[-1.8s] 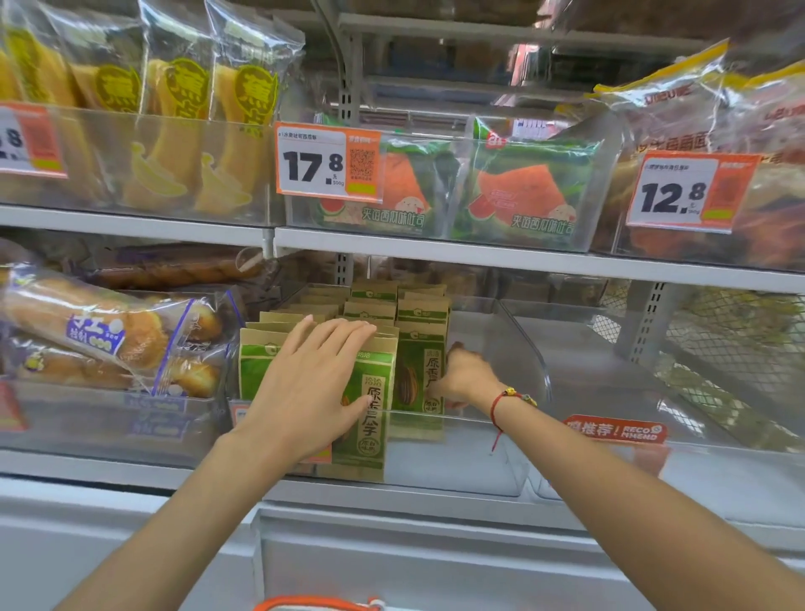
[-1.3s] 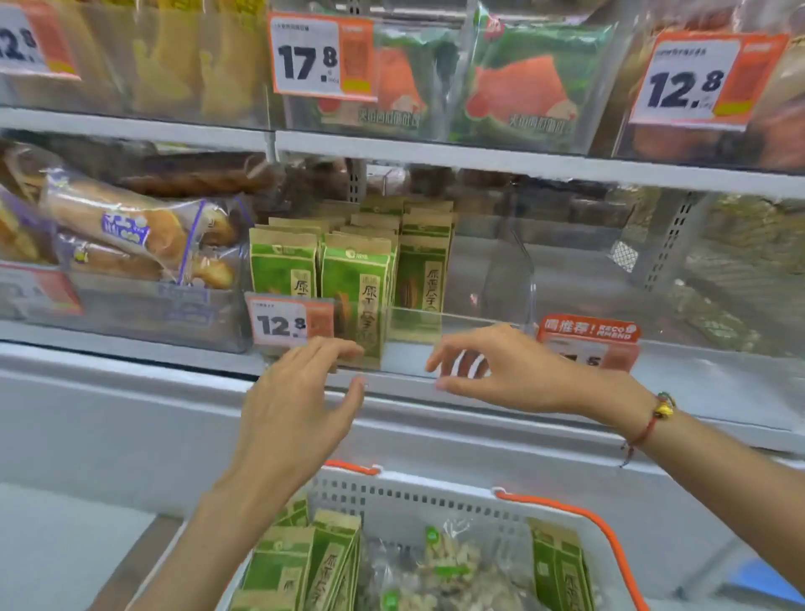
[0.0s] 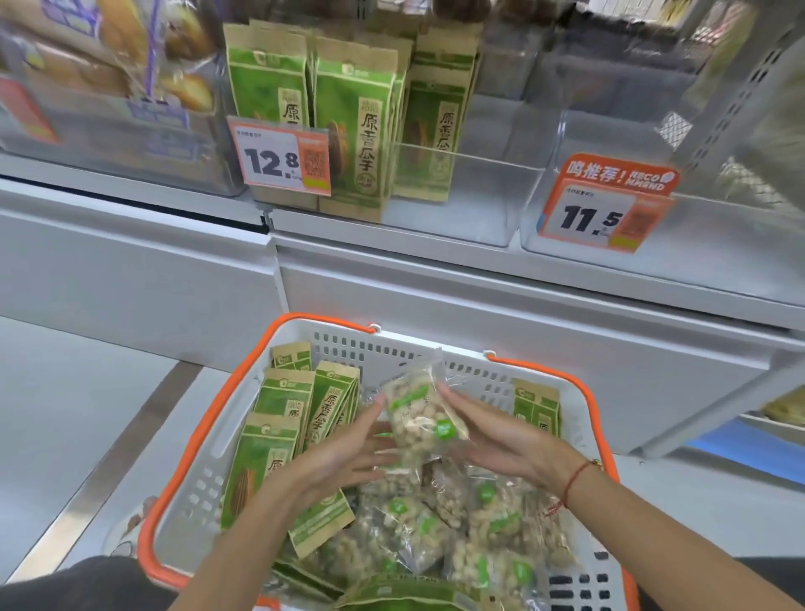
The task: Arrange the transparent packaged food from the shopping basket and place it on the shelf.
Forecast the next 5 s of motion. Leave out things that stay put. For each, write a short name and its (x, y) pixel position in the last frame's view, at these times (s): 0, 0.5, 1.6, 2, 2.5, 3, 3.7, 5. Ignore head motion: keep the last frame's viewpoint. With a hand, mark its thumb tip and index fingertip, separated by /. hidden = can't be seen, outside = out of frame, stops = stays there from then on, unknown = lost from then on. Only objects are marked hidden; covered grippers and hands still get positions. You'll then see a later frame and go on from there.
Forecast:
clear peanut packet with green label: (421, 411) (388, 396) (372, 411) (385, 429) (383, 420) (389, 399) (636, 75) hidden
clear peanut packet with green label: hidden (396, 465) (437, 424) (465, 420) (429, 429) (419, 381) (651, 131) (561, 143)
left hand: (391, 399)/(399, 417) (387, 398)/(390, 395) (368, 398)/(356, 400) (386, 425)/(378, 413) (384, 383)/(380, 391) (404, 334)/(406, 349) (623, 155)/(588, 53) (584, 100)/(584, 73)
right hand: (433, 393)/(411, 399) (402, 393)/(403, 378) (438, 420)/(436, 384) (465, 422)/(462, 385) (431, 417)/(428, 372) (419, 377)/(436, 325) (627, 177)/(660, 58) (557, 146)/(566, 129)

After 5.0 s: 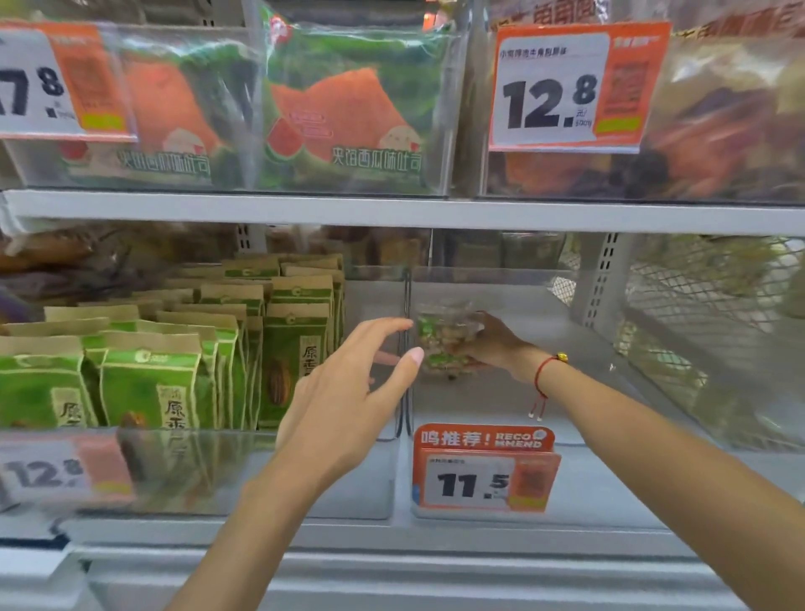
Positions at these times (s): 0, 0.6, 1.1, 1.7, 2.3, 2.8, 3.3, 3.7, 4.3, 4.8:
left hand: (420, 351)/(419, 317) (420, 350)/(419, 316) (398, 451)/(382, 384) outside outside outside outside outside outside outside
right hand: (444, 347)/(451, 324) (452, 351)/(473, 326) (504, 421)/(486, 392) outside outside outside outside outside outside outside

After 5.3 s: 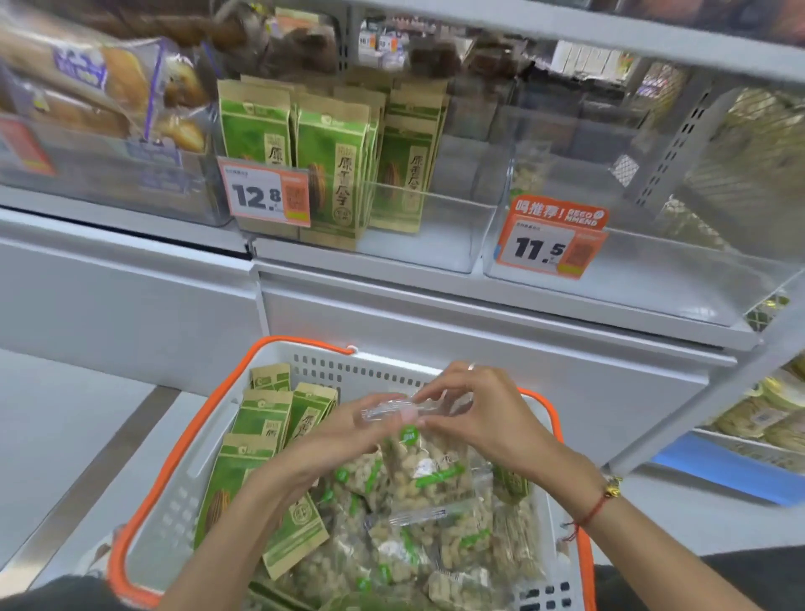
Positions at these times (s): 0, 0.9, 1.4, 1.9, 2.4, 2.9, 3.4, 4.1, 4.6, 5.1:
clear peanut packet with green label: (392, 422) (696, 94) (545, 151) hidden hidden hidden hidden hidden hidden hidden
clear peanut packet with green label: (430, 464) (700, 115) (541, 177) stops
clear peanut packet with green label: hidden hidden hidden hidden hidden hidden (366, 468) (366, 468) (385, 453) (409, 446)
left hand: (419, 397)/(421, 401) (556, 156)/(541, 111) (527, 174)/(530, 127) (545, 185)/(531, 123) (552, 200)/(531, 123) (564, 196)/(528, 126) (469, 313)/(472, 296) (322, 523)/(334, 489) (369, 457)/(370, 429) (402, 447)/(394, 429)
right hand: (410, 422)/(410, 401) (645, 186)/(689, 101) (525, 191)/(533, 169) (514, 215)/(541, 178) (518, 219)/(536, 186) (553, 204)/(568, 176) (523, 304)/(514, 291) (429, 471)/(445, 432) (392, 456)/(404, 429) (420, 418)/(409, 426)

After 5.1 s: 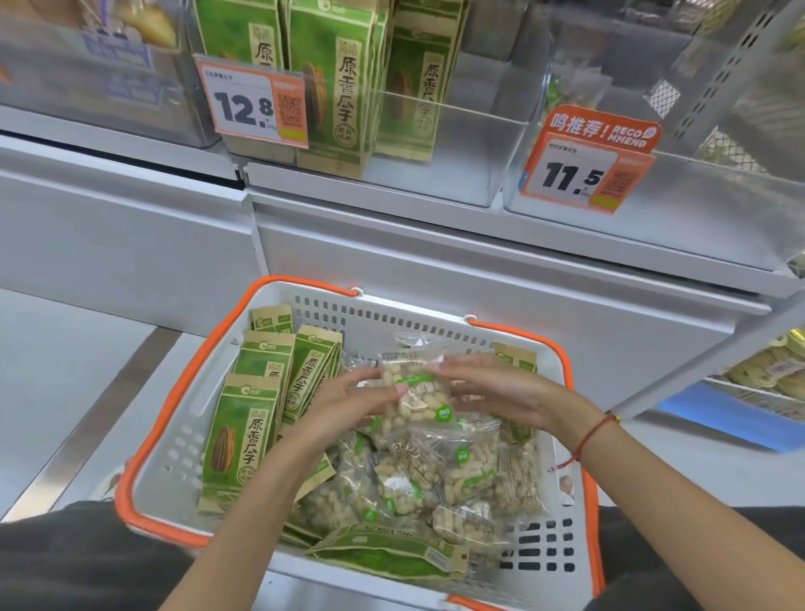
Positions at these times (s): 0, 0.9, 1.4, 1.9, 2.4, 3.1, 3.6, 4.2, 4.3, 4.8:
clear peanut packet with green label: (416, 391) (363, 372) (390, 390) (460, 247) (693, 50) hidden hidden hidden hidden hidden
clear peanut packet with green label: (473, 466) (472, 477) (420, 388) (485, 252) outside (573, 104) (576, 108) (566, 111) (571, 109) (587, 92)
left hand: (410, 391)/(402, 373) (376, 380)/(353, 374) (391, 353)/(403, 364) (485, 272)/(454, 248) (707, 53)/outside (601, 133)/(564, 18) (599, 135)/(561, 23) (596, 136)/(558, 29) (599, 136)/(557, 30) (595, 138)/(556, 35)
right hand: (430, 362)/(417, 370) (469, 459)/(465, 445) (421, 370)/(419, 349) (484, 298)/(486, 228) (687, 81)/outside (561, 140)/(575, 99) (571, 129)/(577, 66) (566, 122)/(571, 89) (580, 113)/(581, 80) (596, 90)/(595, 40)

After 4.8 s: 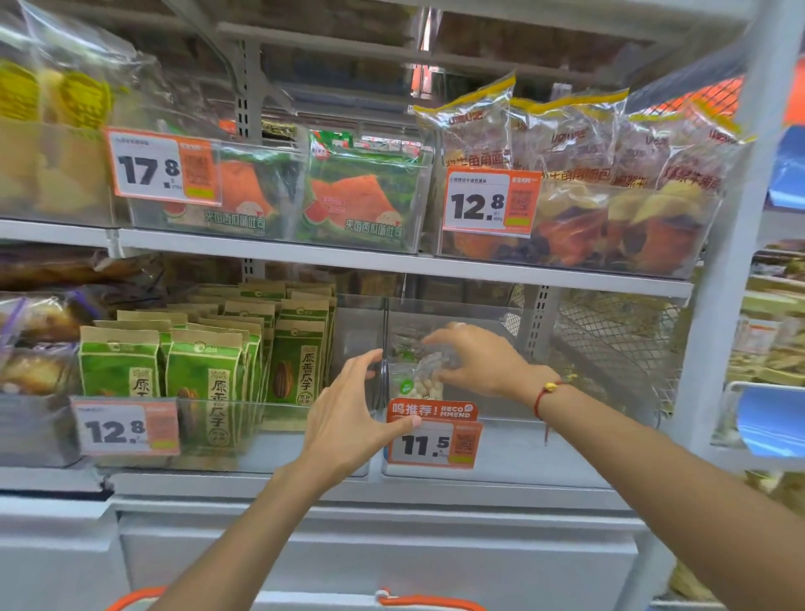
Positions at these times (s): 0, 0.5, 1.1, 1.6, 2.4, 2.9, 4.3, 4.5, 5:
clear peanut packet with green label: hidden hidden outside outside outside outside (437, 343) (435, 356) hidden
clear peanut packet with green label: outside outside outside outside outside outside (451, 346) (444, 363) (436, 386)
left hand: (427, 419)/(384, 345) (427, 418)/(384, 343) (329, 582)/(339, 546) outside outside outside (451, 365)/(446, 302) (444, 385)/(426, 324) (416, 373)/(422, 351)
right hand: (428, 370)/(419, 335) (417, 363)/(419, 351) (398, 585)/(383, 559) outside outside outside (469, 343)/(465, 314) (460, 364)/(454, 330) (438, 390)/(429, 371)

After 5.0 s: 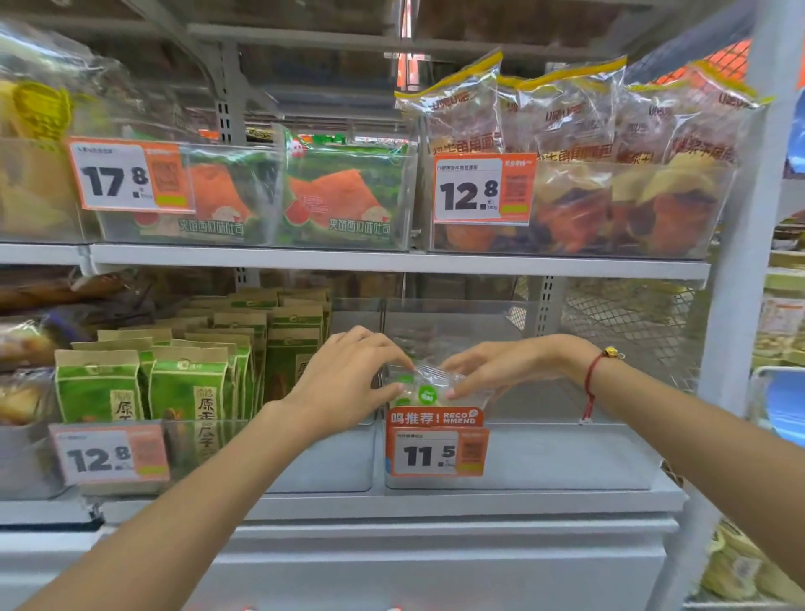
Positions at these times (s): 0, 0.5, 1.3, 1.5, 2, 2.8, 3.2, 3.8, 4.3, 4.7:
clear peanut packet with green label: (436, 391) (417, 393) (418, 389) stops
left hand: (415, 378)/(420, 354) (410, 436)/(381, 353) (400, 428)/(377, 360) (360, 475)/(362, 421) outside outside outside outside outside outside
right hand: (439, 395)/(430, 374) (404, 396)/(402, 392) (424, 375)/(418, 367) (408, 420)/(394, 407) outside outside outside outside outside outside

